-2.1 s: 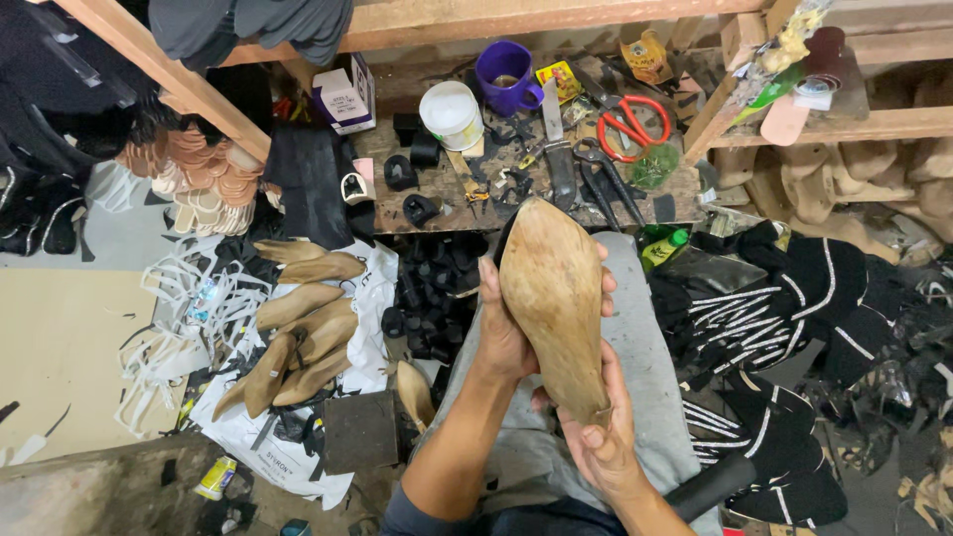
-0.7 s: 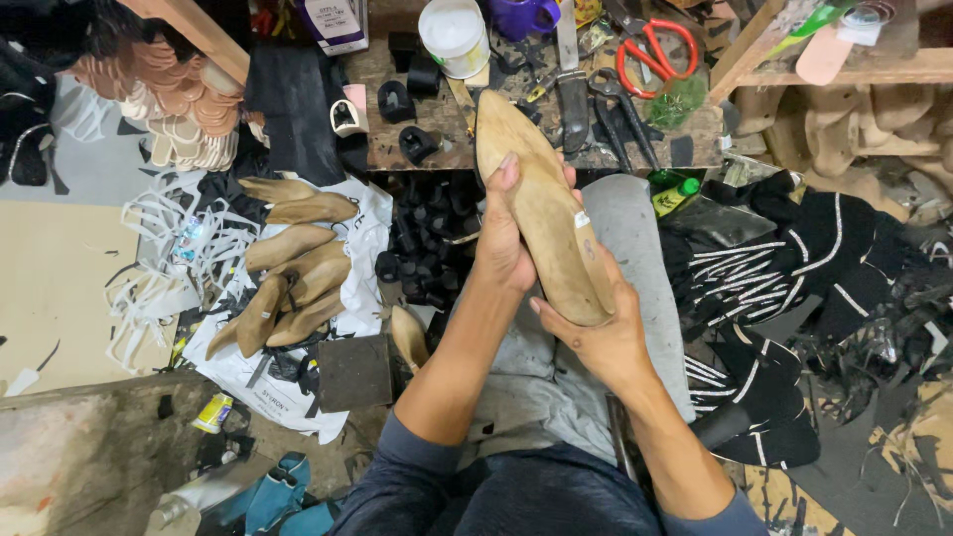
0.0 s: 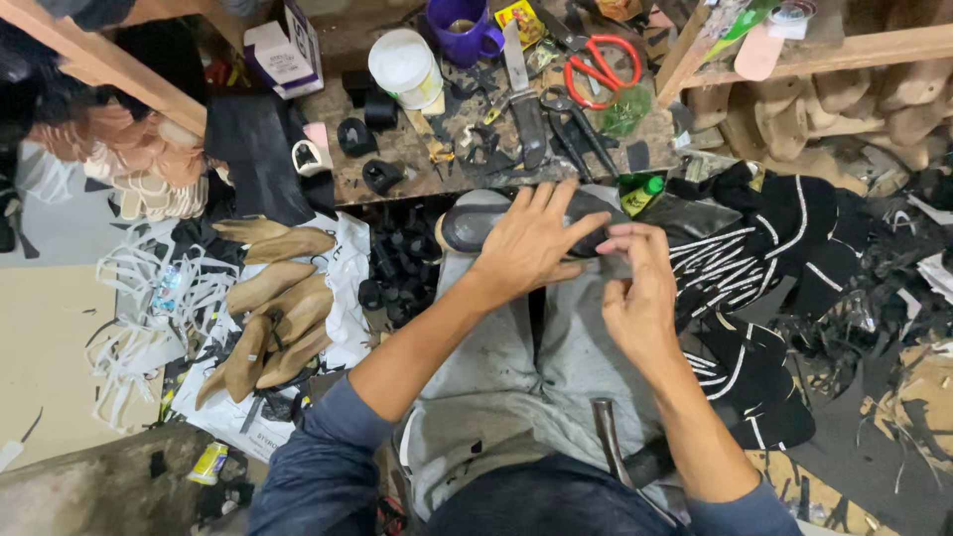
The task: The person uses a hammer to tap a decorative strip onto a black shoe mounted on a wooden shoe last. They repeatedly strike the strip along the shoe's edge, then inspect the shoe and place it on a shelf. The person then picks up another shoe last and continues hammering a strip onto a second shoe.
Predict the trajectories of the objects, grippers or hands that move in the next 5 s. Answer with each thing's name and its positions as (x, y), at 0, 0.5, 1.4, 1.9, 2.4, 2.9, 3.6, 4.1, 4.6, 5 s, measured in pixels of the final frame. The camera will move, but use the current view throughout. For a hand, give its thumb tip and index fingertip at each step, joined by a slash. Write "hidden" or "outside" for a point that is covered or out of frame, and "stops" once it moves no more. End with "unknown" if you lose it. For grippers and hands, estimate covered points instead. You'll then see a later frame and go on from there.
wooden shoe last with black insole: (529, 231) (531, 216) (556, 228) (557, 225) (555, 224) (548, 222) stops
left hand: (586, 248)/(611, 209) (489, 170)/(481, 138) (512, 262)/(497, 210) stops
right hand: (615, 279)/(605, 238) (584, 258)/(527, 219) (614, 100)/(603, 94) (610, 97)/(608, 97) (615, 99)/(611, 93) (579, 135)/(590, 128) (496, 204)/(491, 193) (492, 218)/(488, 206) (488, 223)/(494, 214) (493, 220)/(497, 210)

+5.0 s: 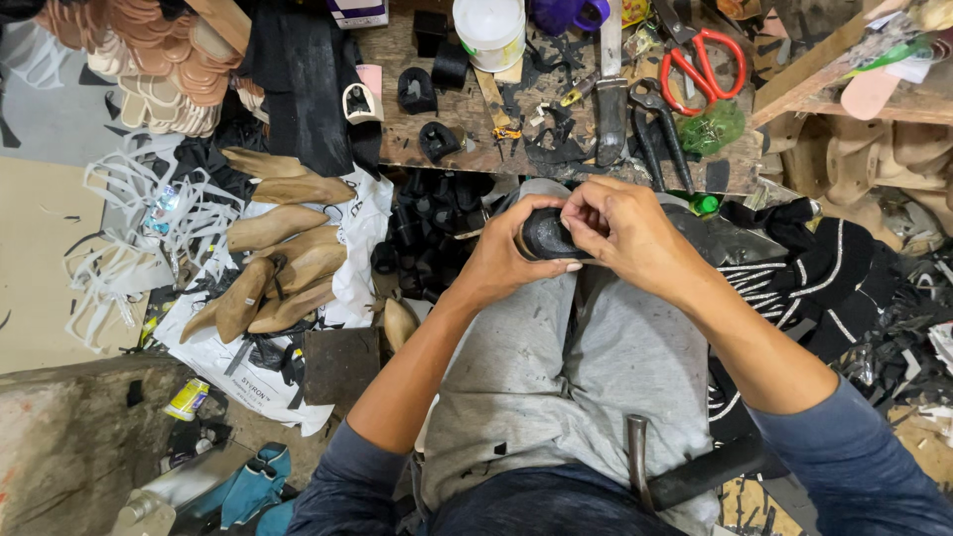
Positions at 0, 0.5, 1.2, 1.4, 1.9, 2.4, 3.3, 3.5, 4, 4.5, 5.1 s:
wooden shoe last with black insole: (618, 238) (635, 234) (640, 247) (643, 243) (633, 245) (637, 242) (642, 245) (635, 243) (638, 239) (637, 239) (627, 233)
cobbler's hammer with black handle: (679, 479) (679, 479) (662, 398) (657, 273) (700, 298) (785, 364) (559, 360) stops
right hand: (567, 225)/(573, 215) (553, 226)/(557, 215) (664, 429)/(667, 378) (644, 312)/(648, 276) (653, 311)/(652, 287) (688, 370)/(679, 322) (734, 124)/(736, 111) (694, 136)/(690, 111) (704, 118)/(707, 102) (664, 181)/(649, 177) (573, 242)/(569, 229)

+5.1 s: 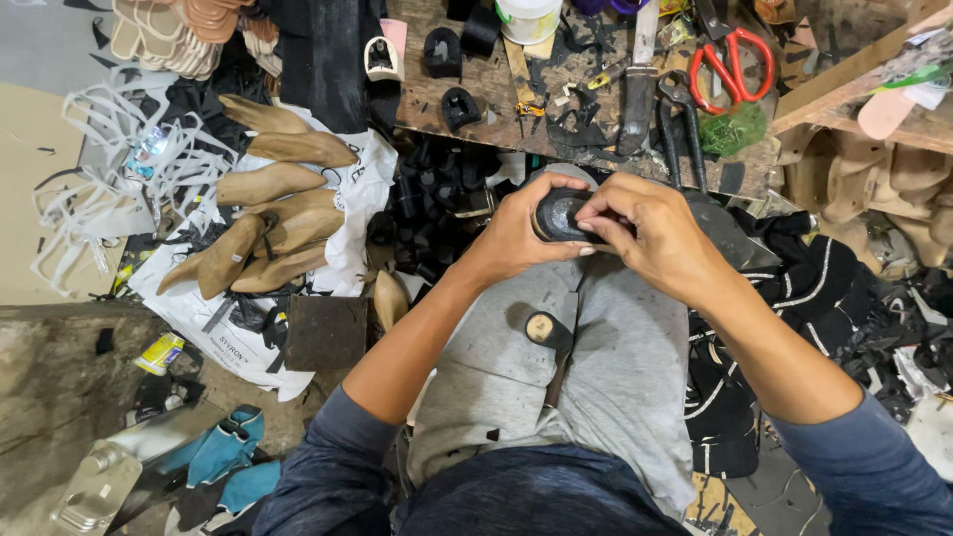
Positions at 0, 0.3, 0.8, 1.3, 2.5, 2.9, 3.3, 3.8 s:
wooden shoe last with black insole: (643, 223) (645, 226) (654, 230) (653, 233) (671, 237) stops
cobbler's hammer with black handle: (552, 339) (552, 339) (552, 339) (552, 339) (676, 294) (667, 283) (726, 341) (678, 356)
right hand: (590, 226)/(588, 213) (585, 221)/(586, 212) (581, 244)/(574, 228) (554, 332)/(550, 309) (658, 332)/(677, 289) (655, 309)/(664, 290) (665, 349)/(667, 310) (648, 370)/(644, 355)

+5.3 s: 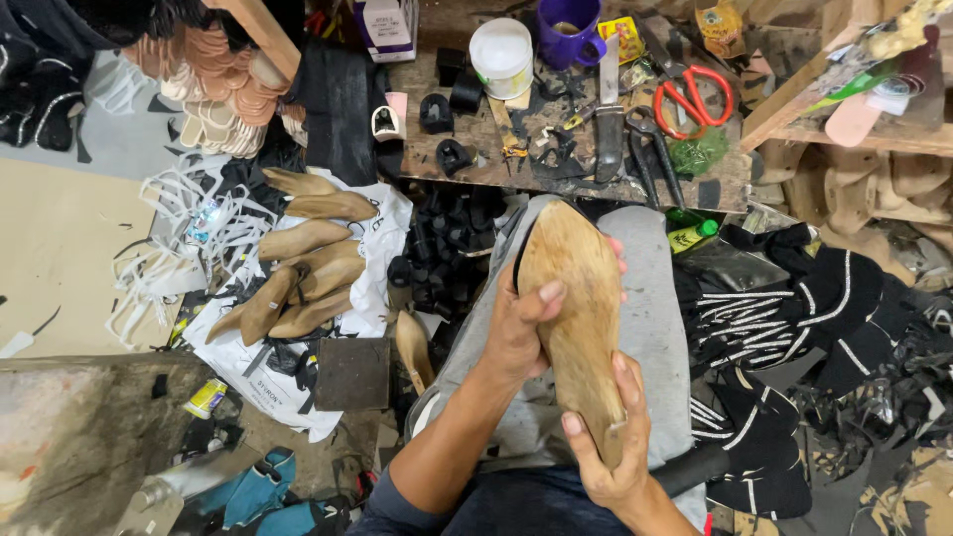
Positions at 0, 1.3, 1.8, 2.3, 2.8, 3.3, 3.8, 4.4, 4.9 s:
wooden shoe last with black insole: (575, 320) (623, 297) (607, 291) (594, 286) (591, 285) (604, 354) (601, 421) (586, 401) (580, 270)
left hand: (560, 287)/(596, 233) (646, 351)/(692, 291) (661, 361)/(710, 269) (536, 272)/(521, 235) (623, 334)/(644, 263) (616, 333)/(637, 300) (593, 394)/(641, 373) (574, 355)/(575, 292) (479, 240)/(497, 230)
right hand: (570, 414)/(618, 363) (794, 309)/(782, 295) (717, 307)/(724, 287) (650, 313)/(646, 287) (694, 322)/(718, 289) (747, 325)/(747, 304) (631, 365)/(626, 296) (615, 336)/(633, 331) (662, 257)/(644, 262)

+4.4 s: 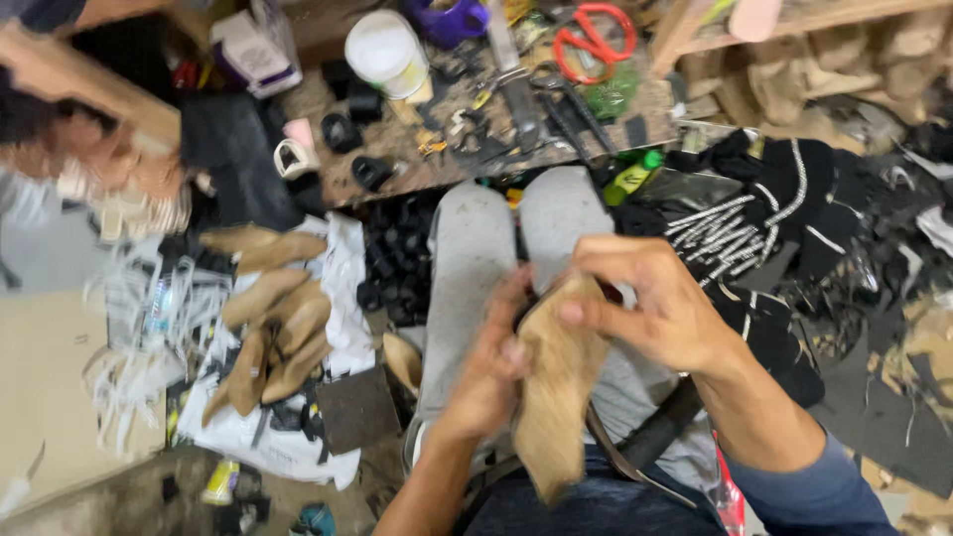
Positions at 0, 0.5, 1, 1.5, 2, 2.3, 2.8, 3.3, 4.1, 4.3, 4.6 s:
wooden shoe last with black insole: (560, 380) (529, 242) (496, 246) (447, 261) (463, 257) (497, 251) (554, 251) (514, 388) (514, 411) (522, 425) (524, 428)
black shoe upper with rhinestone strip: (756, 325) (756, 325) (756, 325) (772, 342) (772, 333) (849, 384) (890, 183) (553, 224) (480, 341) (495, 353) (507, 366)
left hand: (536, 336)/(524, 270) (418, 243)/(437, 226) (405, 275)/(407, 247) (382, 279)/(372, 243) (402, 246)/(381, 181) (440, 281)/(464, 202) (533, 319)/(535, 207) (549, 427)/(471, 362) (450, 404)/(455, 403) (457, 422)/(464, 427) (465, 433)/(468, 451)
right hand: (566, 307)/(585, 295) (604, 204)/(590, 213) (693, 246)/(662, 249) (745, 358)/(775, 377) (766, 345)/(771, 357) (864, 389)/(890, 402) outside/(941, 332) (676, 260)/(655, 260) (568, 367)/(558, 358) (588, 394)/(591, 390) (601, 410)/(602, 409)

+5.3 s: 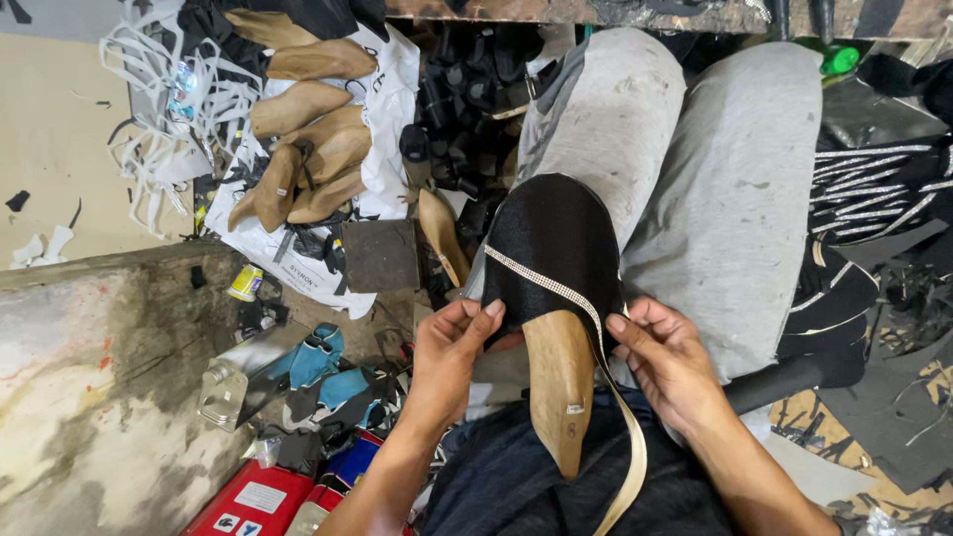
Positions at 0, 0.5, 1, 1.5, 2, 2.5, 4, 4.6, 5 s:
wooden shoe last with black insole: (557, 342) (592, 249) (594, 340) (592, 341) (592, 345) (590, 346) (501, 409) (576, 433) (589, 401)
black shoe upper with rhinestone strip: (554, 250) (596, 128) (598, 250) (595, 249) (595, 251) (592, 255) (505, 326) (582, 360) (631, 339)
left hand: (491, 308)/(495, 326) (517, 223)/(516, 236) (531, 302)/(532, 315) (527, 304)/(530, 319) (528, 305)/(529, 323) (537, 311)/(541, 325) (518, 335)/(541, 334) (584, 345)/(641, 352) (598, 333)/(624, 305)
right hand: (619, 322)/(623, 326) (674, 232)/(688, 236) (660, 320)/(669, 325) (663, 321)/(667, 324) (661, 321)/(663, 325) (657, 325)/(656, 328) (606, 377)/(603, 370) (642, 396)/(627, 370) (716, 351)/(680, 298)

